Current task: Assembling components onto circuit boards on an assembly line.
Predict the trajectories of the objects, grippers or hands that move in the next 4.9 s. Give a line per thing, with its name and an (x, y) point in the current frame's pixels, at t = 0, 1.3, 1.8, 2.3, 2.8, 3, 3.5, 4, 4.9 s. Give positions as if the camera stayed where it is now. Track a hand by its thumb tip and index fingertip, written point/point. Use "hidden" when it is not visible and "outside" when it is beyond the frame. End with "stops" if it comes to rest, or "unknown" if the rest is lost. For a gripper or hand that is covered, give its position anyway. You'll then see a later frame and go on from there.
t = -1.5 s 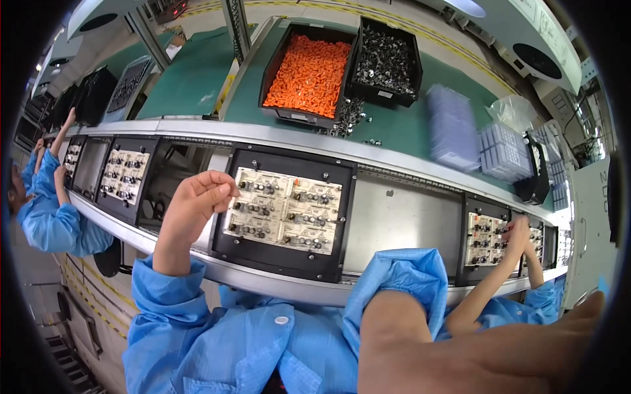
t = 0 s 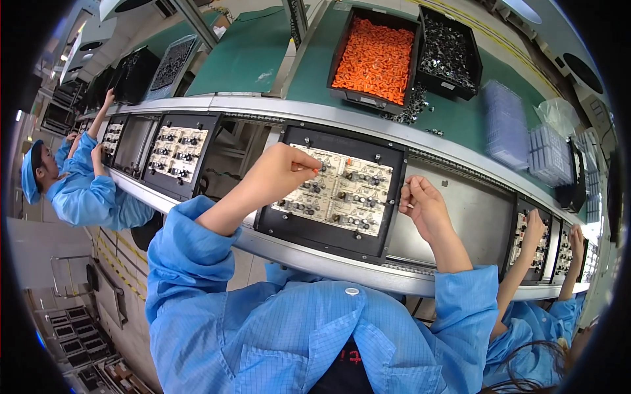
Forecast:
black bin of white components: hidden hidden hidden hidden hidden hidden (142, 71) (207, 55) (257, 46)
small orange component: (317, 169) (343, 181) (354, 185) (366, 189) stops
small black component: (408, 183) (424, 180) (428, 196) (419, 198) (411, 218) (406, 220) (415, 212) (423, 205) hidden
left hand: (314, 177)/(314, 169) (341, 184)/(340, 180) (360, 175)/(358, 170) (274, 124)/(279, 112) (140, 134)/(141, 129) (131, 141)/(134, 136) (124, 134)/(144, 127) (196, 67)/(210, 84) (255, 77)/(256, 83)
right hand: (415, 178)/(407, 182) (428, 183)/(426, 176) (432, 195)/(432, 188) (425, 196)/(422, 189) (418, 223)/(415, 205) (413, 223)/(408, 207) (415, 222)/(408, 206) (428, 208)/(427, 194) (444, 114)/(442, 105)

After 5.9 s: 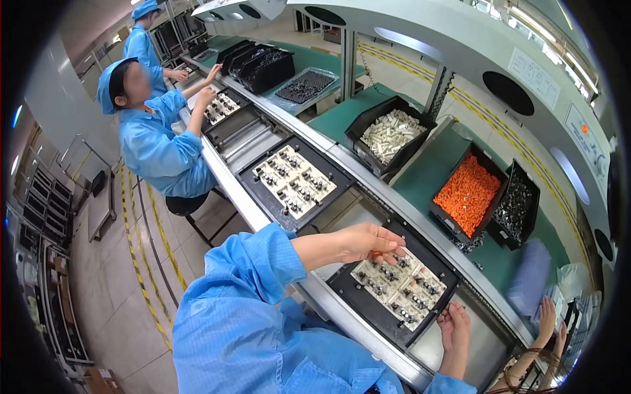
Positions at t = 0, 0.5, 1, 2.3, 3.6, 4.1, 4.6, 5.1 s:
small orange component: (398, 253) (392, 263) (402, 278) (398, 296) (396, 306) stops
small black component: hidden (459, 305) (461, 307) (462, 306) (421, 262) (417, 258) hidden hidden
left hand: (394, 243)/(400, 245) (388, 265)/(388, 263) (397, 280)/(398, 274) (390, 300)/(395, 296) (386, 201)/(391, 192) (390, 214)/(391, 212) (386, 223)/(386, 216) (391, 232)/(392, 228)
right hand: (452, 307)/(451, 304) (464, 307)/(462, 302) (466, 311)/(464, 305) (465, 310)/(464, 303) (425, 269)/(427, 253) (421, 264)/(421, 249) (474, 259)/(478, 248) (472, 258)/(471, 252)

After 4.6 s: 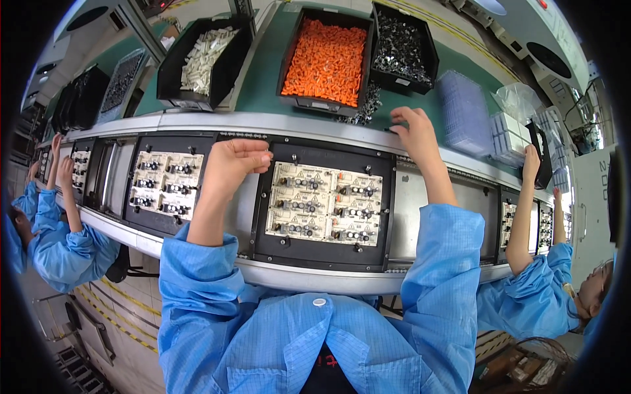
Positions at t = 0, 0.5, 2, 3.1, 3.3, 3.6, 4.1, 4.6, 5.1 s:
small orange component: (270, 157) (281, 159) (292, 169) stops
small orange component: hidden hidden hidden (310, 94) (293, 160) (283, 186) (281, 194) (283, 193) (291, 191)
small black component: hidden (389, 126) (332, 189) hidden hidden hidden hidden hidden hidden
small black component: hidden hidden hidden hidden (371, 120) (367, 148) (383, 163) (370, 183) (324, 212)
left hand: (266, 155)/(265, 145) (279, 160)/(278, 154) (301, 120)/(295, 119) (306, 96)/(306, 91) (286, 166)/(289, 159) (278, 192)/(279, 187) (282, 194)/(282, 189) (285, 191)/(283, 188) (303, 67)/(298, 62)
right hand: (397, 127)/(395, 114) (393, 129)/(389, 123) (345, 194)/(334, 178) (387, 122)/(381, 113) (378, 124)/(373, 116) (377, 153)/(372, 145) (391, 169)/(387, 162) (379, 187)/(375, 176) (338, 223)/(327, 209)

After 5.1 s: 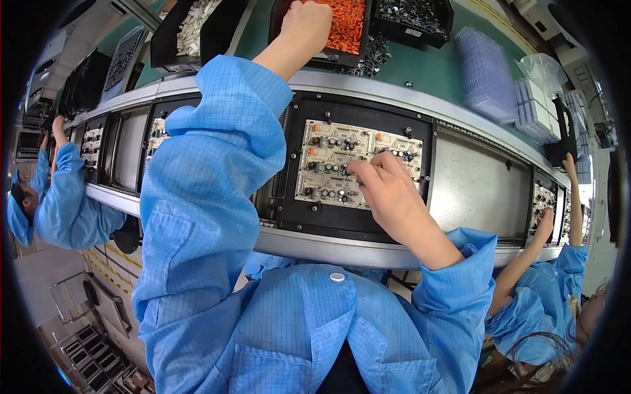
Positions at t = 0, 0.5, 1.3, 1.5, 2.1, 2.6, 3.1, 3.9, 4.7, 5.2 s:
black pallet with circuit boards: (359, 167) (359, 167) (359, 167) (359, 167) (348, 174) (340, 168) (304, 161) stops
black pallet with circuit boards: (158, 138) (158, 138) (158, 138) (158, 138) (190, 150) (191, 145) (178, 147) stops
small black component: hidden hidden hidden hidden hidden hidden hidden (288, 47) (257, 126) (242, 130)
left hand: (323, 21)/(317, 17) (323, 22)/(317, 25) (313, 183)/(312, 176) (312, 183)/(312, 176) (157, 150)/(149, 140) (144, 161)/(146, 160) (172, 90)/(176, 87) (231, 24)/(232, 22) (235, 17)/(237, 17) (197, 106)/(199, 105)
right hand: (367, 187)/(356, 171) (367, 185)/(358, 167) (409, 167)/(410, 153) (407, 166)/(407, 151) (300, 234)/(288, 210) (306, 207)/(318, 200) (313, 74)/(314, 70) (292, 50)/(291, 43) (258, 127)/(257, 122) (244, 132)/(241, 128)

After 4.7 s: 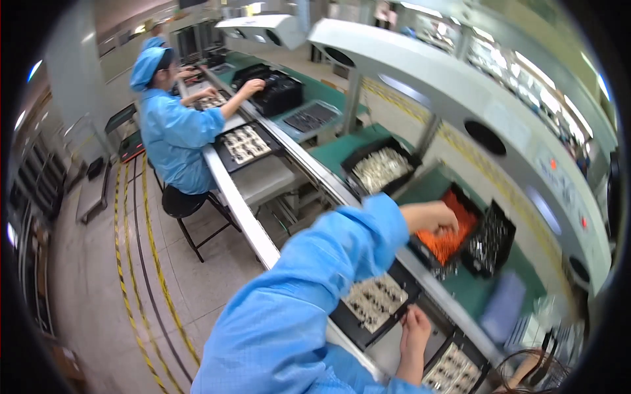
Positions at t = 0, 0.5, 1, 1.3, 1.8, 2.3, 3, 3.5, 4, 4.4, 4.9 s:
small orange component: hidden (392, 264) (382, 270) (381, 272) (382, 273) stops
small orange component: hidden hidden hidden hidden hidden hidden (371, 235) (371, 237) (370, 238) (369, 246) (375, 282)
small black component: (408, 308) (403, 306) (417, 310) (419, 310) (419, 307) (418, 306) (407, 293) (406, 296) (406, 292) hidden hidden
left hand: (454, 230)/(454, 230) (390, 263)/(387, 261) (375, 272)/(374, 268) (375, 273)/(375, 268) (370, 271)/(372, 272) (373, 272)/(372, 273) (367, 230)/(372, 229) (367, 235)/(371, 234) (366, 237)/(369, 235) (368, 246)/(370, 242) (369, 284)/(371, 281)
right hand: (411, 310)/(409, 305) (405, 309)/(402, 304) (418, 314)/(416, 309) (420, 314)/(417, 308) (421, 312)/(418, 306) (420, 310)/(419, 304) (410, 299)/(411, 290) (410, 302)/(410, 293) (409, 301)/(408, 292) (438, 277)/(443, 271) (443, 277)/(446, 271)

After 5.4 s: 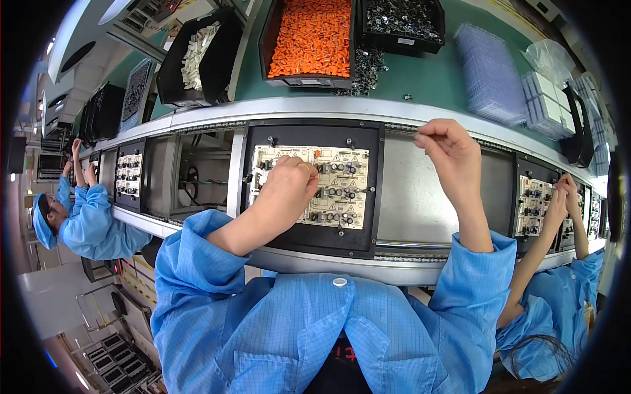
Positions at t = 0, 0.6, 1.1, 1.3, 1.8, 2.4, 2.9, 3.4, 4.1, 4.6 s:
small orange component: hidden hidden hidden (308, 47) (300, 188) (312, 203) stops
small black component: (417, 134) (363, 167) (358, 166) hidden hidden hidden hidden hidden hidden hidden
small black component: hidden hidden hidden hidden hidden hidden hidden (366, 81) (384, 148) (375, 207)
left hand: (312, 182)/(312, 178) (308, 47)/(305, 42) (302, 39)/(302, 35) (302, 43)/(302, 39) (299, 194)/(299, 187) (312, 208)/(312, 203) (311, 203)/(306, 200) (293, 39)/(291, 34) (290, 37)/(285, 35) (282, 35)/(273, 33)
right hand: (423, 138)/(419, 130) (375, 180)/(366, 164) (374, 176)/(364, 161) (389, 107)/(384, 91) (369, 87)/(359, 78) (368, 86)/(355, 77) (365, 86)/(355, 78) (375, 85)/(368, 75) (391, 153)/(385, 145) (382, 212)/(378, 207)

